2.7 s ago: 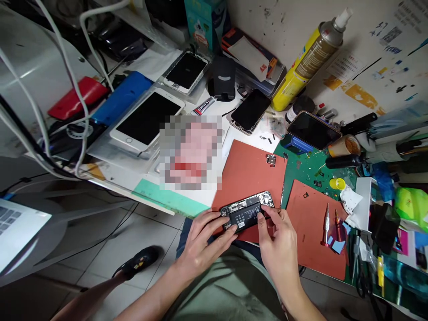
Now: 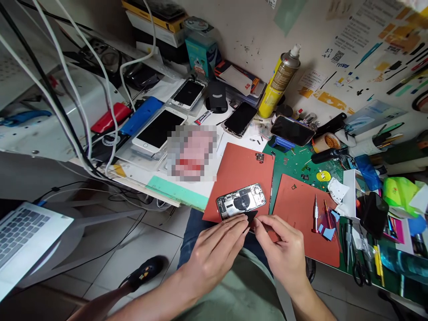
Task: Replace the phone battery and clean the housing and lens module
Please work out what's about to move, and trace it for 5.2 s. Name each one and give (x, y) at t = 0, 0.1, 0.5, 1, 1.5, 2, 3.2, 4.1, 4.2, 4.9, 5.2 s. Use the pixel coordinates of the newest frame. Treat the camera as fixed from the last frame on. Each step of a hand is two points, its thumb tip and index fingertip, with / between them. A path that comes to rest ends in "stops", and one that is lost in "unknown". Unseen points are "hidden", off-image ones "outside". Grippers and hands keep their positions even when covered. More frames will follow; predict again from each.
black phone battery: (245, 225) (246, 225) (247, 224) (247, 225) (247, 227) (248, 223) (248, 218) (245, 217) (245, 217) (253, 229) (257, 237)
left hand: (241, 232)/(250, 223) (241, 233)/(251, 224) (241, 234)/(253, 225) (239, 236)/(253, 225) (243, 220)/(247, 217) (240, 224)/(247, 220) (254, 222)/(250, 222) (251, 219)/(248, 210) (250, 219)/(247, 210) (258, 229)/(260, 210) (243, 221)/(259, 222)
right hand: (258, 223)/(253, 224) (259, 223)/(253, 225) (261, 225)/(254, 223) (262, 229)/(256, 220) (258, 228)/(262, 212) (265, 231)/(266, 218) (259, 226)/(250, 234) (259, 225)/(251, 234) (260, 225)/(252, 234) (274, 223)/(269, 204) (266, 228)/(263, 226)

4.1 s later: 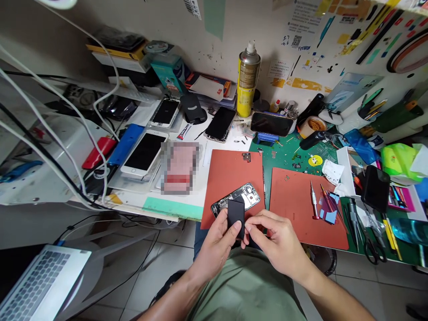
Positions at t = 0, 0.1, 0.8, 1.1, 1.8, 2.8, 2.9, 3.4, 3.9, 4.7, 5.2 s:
black phone battery: (235, 219) (235, 219) (246, 229) (253, 236) (235, 208) stops
left hand: (241, 221)/(240, 212) (241, 221)/(240, 212) (247, 229)/(252, 209) (235, 224)/(256, 221) (224, 230)/(224, 224) (226, 227)/(226, 220) (226, 227)/(227, 220) (229, 226)/(229, 216) (227, 228)/(230, 219) (224, 232)/(231, 223) (225, 228)/(232, 219)
right hand: (248, 225)/(242, 236) (249, 225)/(243, 235) (264, 219)/(256, 202) (258, 226)/(257, 225) (240, 199)/(247, 199) (240, 200)/(249, 202) (240, 200)/(249, 201) (244, 204)/(240, 202) (249, 210)/(239, 207) (250, 214)/(239, 207) (250, 215)/(242, 206)

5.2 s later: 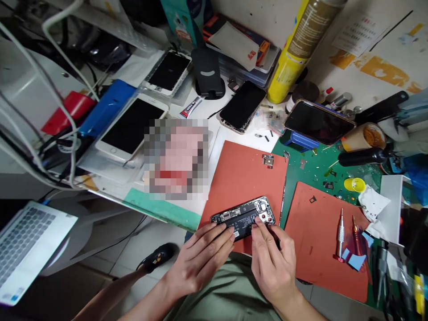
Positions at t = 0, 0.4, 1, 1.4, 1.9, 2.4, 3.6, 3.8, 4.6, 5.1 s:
black phone battery: (241, 224) (240, 225) (236, 227) (239, 225) (239, 225) (241, 225) (241, 226) (240, 226) (242, 230) (242, 254)
left hand: (225, 248)/(235, 241) (233, 242)/(236, 229) (233, 244)/(235, 231) (233, 243)/(237, 229) (234, 242)/(238, 229) (234, 240)/(237, 225) (220, 248)/(228, 243) (221, 246)/(227, 243) (223, 246)/(227, 244) (226, 256)/(233, 245)
right hand: (258, 240)/(252, 228) (253, 229)/(245, 217) (250, 221)/(234, 215) (256, 222)/(246, 213) (255, 223)/(246, 215) (259, 226)/(251, 217) (261, 235)/(257, 219) (258, 234)/(256, 219) (253, 228)/(258, 220) (260, 258)/(257, 246)

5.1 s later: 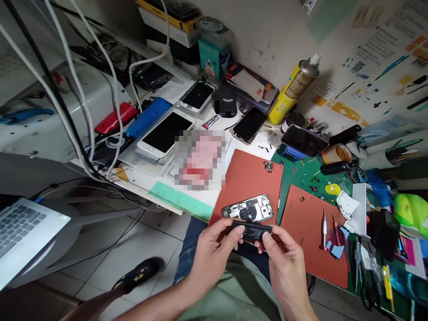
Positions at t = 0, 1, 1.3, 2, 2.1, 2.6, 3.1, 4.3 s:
black phone battery: (251, 231) (263, 246) (263, 245) (263, 246) (263, 246) (262, 244) (261, 247) (253, 234)
left hand: (242, 229)/(244, 225) (255, 256)/(269, 254) (257, 257)/(271, 254) (258, 260)/(272, 255) (258, 260)/(272, 256) (255, 270)/(274, 255) (254, 238)/(258, 238) (242, 227)/(244, 226)
right hand: (265, 234)/(262, 228) (276, 249)/(271, 251) (277, 249)/(271, 253) (279, 251)/(271, 252) (279, 252)/(271, 251) (275, 254)/(270, 248) (275, 249)/(285, 230) (271, 234)/(266, 229)

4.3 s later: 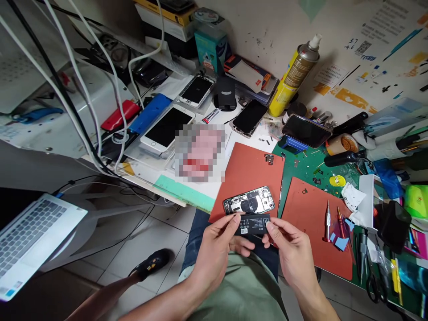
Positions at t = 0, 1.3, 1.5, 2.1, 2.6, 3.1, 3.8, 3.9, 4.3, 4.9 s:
black phone battery: (253, 224) (243, 207) (242, 207) (244, 207) (247, 207) (247, 206) (246, 208) (246, 208) (247, 208) (243, 207)
left hand: (242, 216)/(245, 217) (239, 221)/(242, 211) (239, 221)/(243, 211) (240, 219)/(243, 210) (237, 222)/(245, 211) (233, 225)/(241, 213) (231, 229)/(240, 215) (231, 230)/(241, 216) (235, 231)/(241, 217) (245, 232)/(244, 211)
right hand: (270, 224)/(266, 220) (257, 204)/(250, 200) (254, 202)/(242, 198) (259, 204)/(254, 199) (262, 209)/(260, 205) (263, 215)/(261, 207) (266, 223)/(267, 213) (266, 224)/(266, 212) (267, 222)/(264, 210) (246, 194)/(247, 200)

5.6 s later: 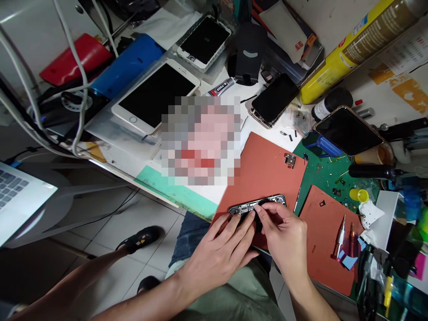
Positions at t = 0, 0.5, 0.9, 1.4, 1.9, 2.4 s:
left hand: (255, 249)/(256, 225) (259, 243)/(258, 221) (255, 240)/(256, 222) (222, 230)/(242, 221) (221, 246)/(243, 237) (220, 241)/(246, 235)
right hand: (259, 206)/(257, 211) (288, 224)/(284, 226) (290, 234)/(280, 230) (294, 239)/(284, 231) (282, 236)/(276, 222) (277, 226)/(271, 212)

